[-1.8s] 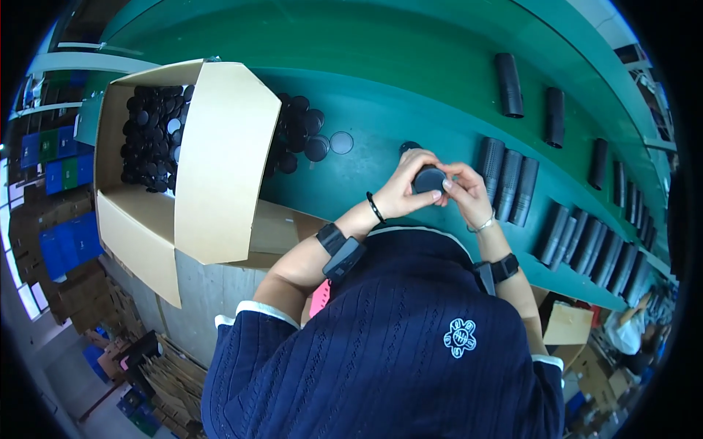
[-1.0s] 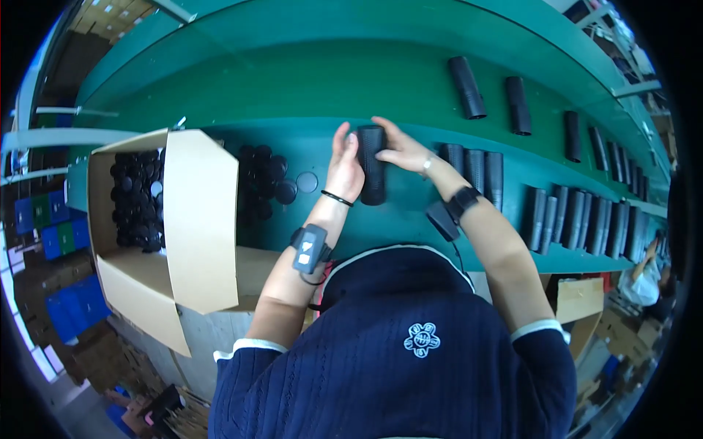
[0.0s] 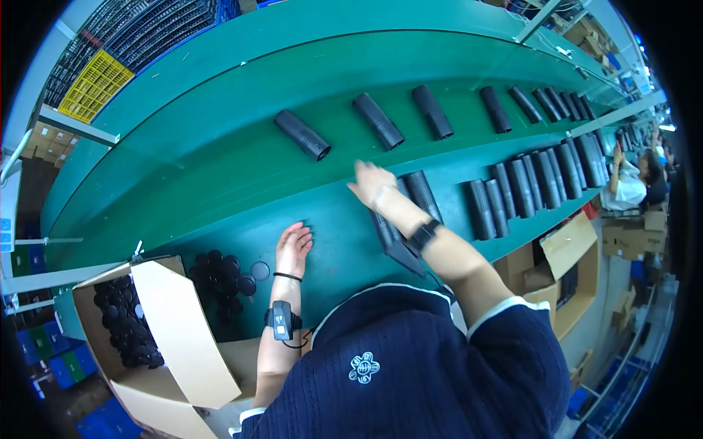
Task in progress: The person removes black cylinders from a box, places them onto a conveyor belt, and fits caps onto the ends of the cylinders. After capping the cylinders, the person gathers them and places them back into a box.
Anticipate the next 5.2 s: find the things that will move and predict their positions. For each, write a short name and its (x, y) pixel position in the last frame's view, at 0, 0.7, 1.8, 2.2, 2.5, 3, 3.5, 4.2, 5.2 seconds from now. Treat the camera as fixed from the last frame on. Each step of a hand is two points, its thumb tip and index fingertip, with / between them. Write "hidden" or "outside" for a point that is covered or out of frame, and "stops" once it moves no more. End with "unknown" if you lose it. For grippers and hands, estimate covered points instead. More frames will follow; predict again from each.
black cylinder: (302, 134) (302, 134) (341, 105) (341, 110) (334, 131) (352, 138) stops
black cylinder: (383, 223) (328, 248) (308, 247) (311, 241) (308, 243) (316, 260) (297, 221) (262, 151) (274, 174)
black cylinder: (404, 201) (404, 201) (404, 201) (404, 201) (404, 201) (404, 201) (404, 201) (387, 209) (334, 267)
left hand: (296, 230)/(300, 224) (340, 260)/(324, 229) (327, 254)/(304, 230) (327, 254)/(303, 232) (323, 258)/(300, 234) (349, 260)/(326, 231) (324, 223)/(297, 203) (308, 164)/(280, 144) (343, 266)/(332, 249)
right hand: (351, 187)/(360, 160) (338, 231)/(325, 227) (360, 130)/(361, 101) (346, 142)/(346, 110) (337, 169)/(335, 143) (341, 238)/(327, 233) (348, 223)/(338, 208) (395, 236)/(400, 195) (340, 253)/(335, 250)

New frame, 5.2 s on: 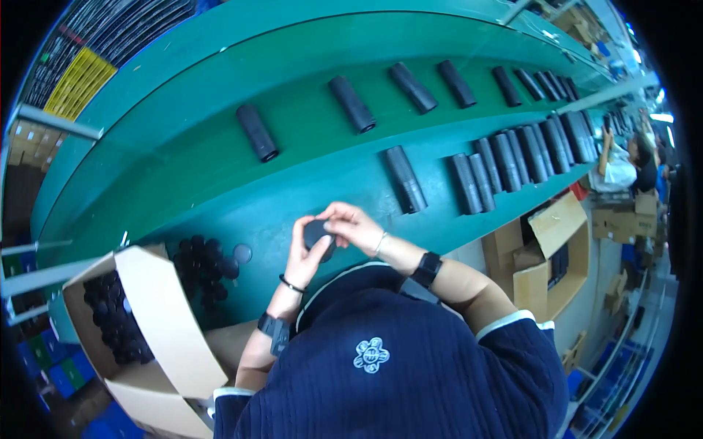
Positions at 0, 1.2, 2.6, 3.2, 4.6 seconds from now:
black cylinder: (320, 238) (308, 209) (308, 220) (303, 223) (302, 266)
round black cap: (316, 232) (308, 201) (306, 211) hidden (309, 239)
left hand: (330, 238)/(318, 220) (322, 213)/(295, 194) (321, 228)/(301, 198) (305, 221)/(293, 192) (321, 270)/(300, 263)
right hand: (326, 224)/(321, 221) (315, 205)/(306, 191) (311, 232)/(304, 197) (295, 229)/(299, 194) (312, 240)/(299, 236)

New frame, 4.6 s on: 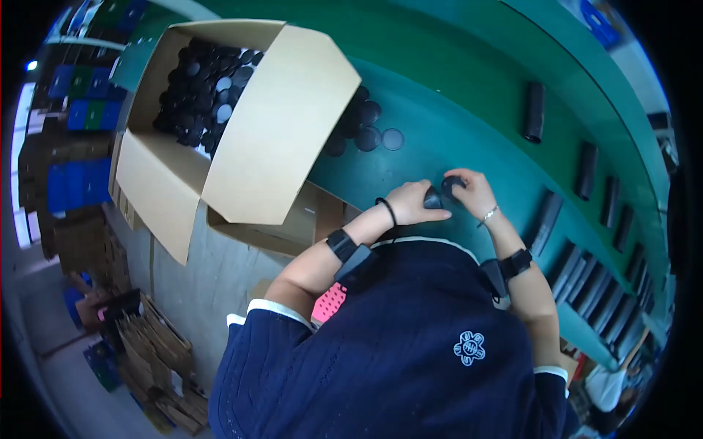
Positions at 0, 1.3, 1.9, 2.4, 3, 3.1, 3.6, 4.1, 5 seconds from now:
black cylinder: (428, 199) (471, 208) (510, 231) (494, 209) (492, 199) (493, 201) (484, 203) (480, 201) (475, 200)
round black cap: (453, 185) (513, 208) (506, 205) (528, 206) (521, 212) (517, 208) (503, 209) (504, 210) (484, 211)
left hand: (446, 218)/(426, 194) (468, 225)/(479, 189) (478, 230)/(493, 193) (471, 212)/(480, 175) (485, 219)/(492, 183) (483, 217)/(494, 181) (499, 228)/(501, 196) (500, 222)/(500, 196) (486, 224)/(492, 188)
right hand: (455, 189)/(447, 176) (535, 209)/(517, 181) (496, 232)/(508, 187) (542, 231)/(526, 184) (530, 225)/(524, 193) (515, 222)/(521, 192) (498, 226)/(509, 200) (497, 226)/(508, 199) (489, 211)/(486, 193)

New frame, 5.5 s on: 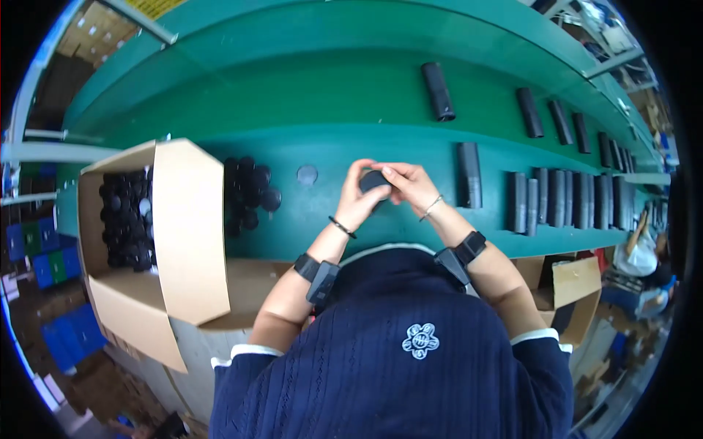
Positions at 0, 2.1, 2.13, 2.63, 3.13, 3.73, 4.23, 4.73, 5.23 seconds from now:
black cylinder: (373, 185) (437, 69) stops
black cylinder: (469, 175) (379, 192) (379, 193) (358, 180) (365, 175) (375, 174) (361, 69) (371, 70) (371, 70)
left hand: (385, 187)/(375, 163) (388, 209)/(378, 179) (387, 210)/(380, 180) (353, 178)/(354, 165) (369, 178)/(366, 154) (383, 171)/(366, 148) (320, 176)/(320, 198) (382, 189)/(365, 195) (503, 258)/(495, 257)
right hand: (384, 174)/(375, 168) (391, 186)/(381, 177) (391, 186)/(381, 177) (383, 174)/(373, 170) (387, 199)/(383, 166) (387, 205)/(390, 155) (366, 97)/(371, 72) (493, 254)/(491, 250) (481, 324)/(484, 317)

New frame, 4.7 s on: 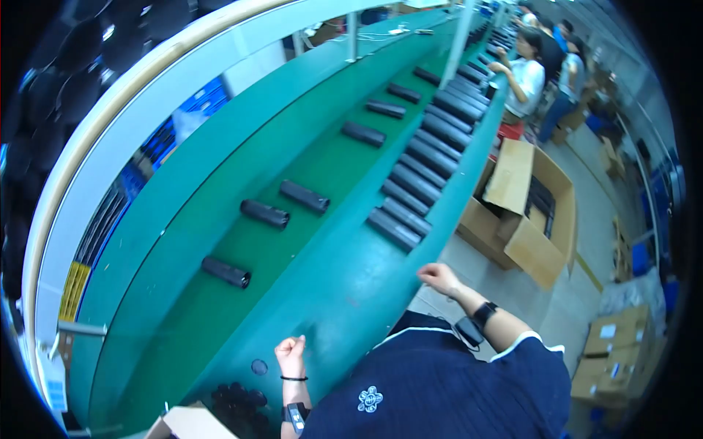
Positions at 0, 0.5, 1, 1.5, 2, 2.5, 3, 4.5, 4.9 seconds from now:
black cylinder: hidden (552, 243) (552, 243) (552, 243) (533, 245) (515, 238) (516, 240) (521, 226) (524, 220)
left hand: (301, 338)/(296, 352) (424, 276)/(416, 285) (523, 239)/(521, 242) (527, 214)/(522, 222) (502, 234)/(496, 246) (503, 224)/(501, 242) (512, 231)/(499, 247) (518, 218)/(512, 225) (521, 213)/(517, 218)
right hand: (419, 278)/(417, 276) (484, 305)/(481, 298) (540, 281)/(538, 275) (556, 245)/(555, 248) (529, 250)/(533, 255) (538, 226)/(538, 231) (535, 225)/(538, 216) (528, 203)/(520, 203) (532, 203)/(521, 206)

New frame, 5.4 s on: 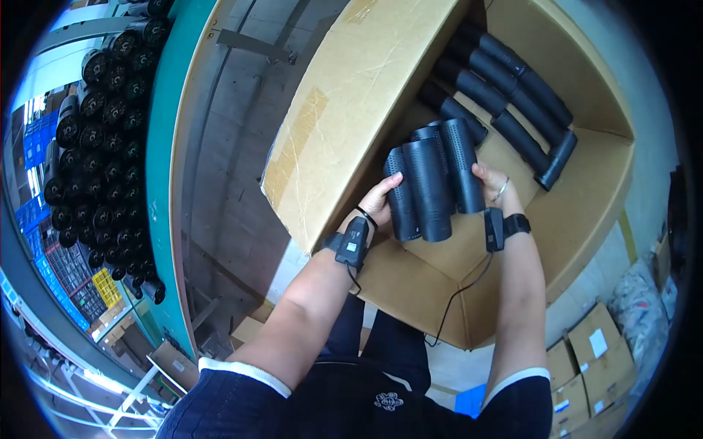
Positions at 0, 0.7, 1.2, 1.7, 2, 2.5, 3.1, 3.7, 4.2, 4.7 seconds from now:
bunch of black cylinders: (433, 181) (433, 193) (447, 284) (272, 384) (187, 370) (158, 356) (147, 327) (154, 317) (162, 310) (150, 328)
black cylinder: (401, 195) (398, 193) (404, 260) (254, 353) (191, 361) (174, 355) (161, 323) (169, 322) (175, 316) (162, 334)
left hand: (399, 175)/(414, 172) (406, 171)/(422, 174) (417, 253)/(439, 242) (239, 356)/(277, 346) (172, 359)/(182, 347) (160, 354)/(160, 345) (148, 320)/(152, 316) (154, 324)/(164, 312) (163, 316)/(170, 312) (164, 341)/(155, 331)
right hand: (474, 168)/(452, 155) (472, 194)/(453, 186) (498, 299)/(473, 264) (328, 409)/(328, 356) (195, 373)/(207, 344) (150, 336)/(163, 330) (141, 317)/(151, 311) (148, 302)/(152, 286) (156, 285)/(147, 266) (140, 302)/(138, 295)

